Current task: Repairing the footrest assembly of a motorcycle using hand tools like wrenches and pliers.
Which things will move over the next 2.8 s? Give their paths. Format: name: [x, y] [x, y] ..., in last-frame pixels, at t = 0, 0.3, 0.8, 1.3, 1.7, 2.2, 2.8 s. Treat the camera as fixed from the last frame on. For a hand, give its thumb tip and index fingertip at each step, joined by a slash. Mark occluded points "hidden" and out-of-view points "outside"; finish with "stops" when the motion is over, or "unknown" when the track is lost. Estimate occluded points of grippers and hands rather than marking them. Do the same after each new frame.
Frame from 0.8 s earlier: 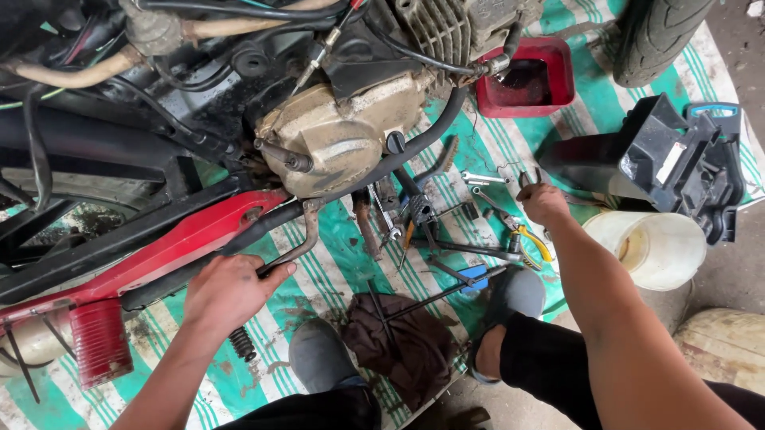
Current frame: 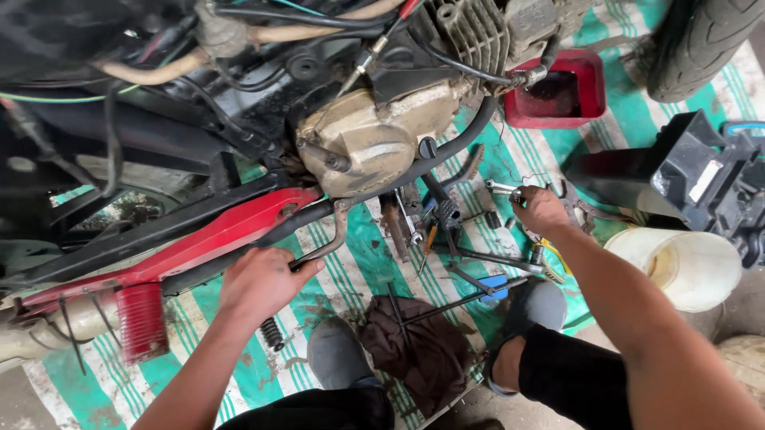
small silver wrench: [509, 191] [468, 278] [388, 264] [379, 230] [387, 225] [390, 214] [391, 232]
left hand: [320, 261]/[295, 275] [329, 259]/[304, 266] [326, 270]/[305, 275] [324, 273]/[304, 279] [324, 274]/[305, 280] [327, 275]/[305, 280] [333, 270]/[311, 276]
right hand: [511, 201]/[518, 196] [463, 267]/[468, 271] [411, 283]/[404, 273] [386, 244]/[386, 230] [394, 236]/[398, 230] [402, 222]/[407, 218] [397, 255]/[407, 250]

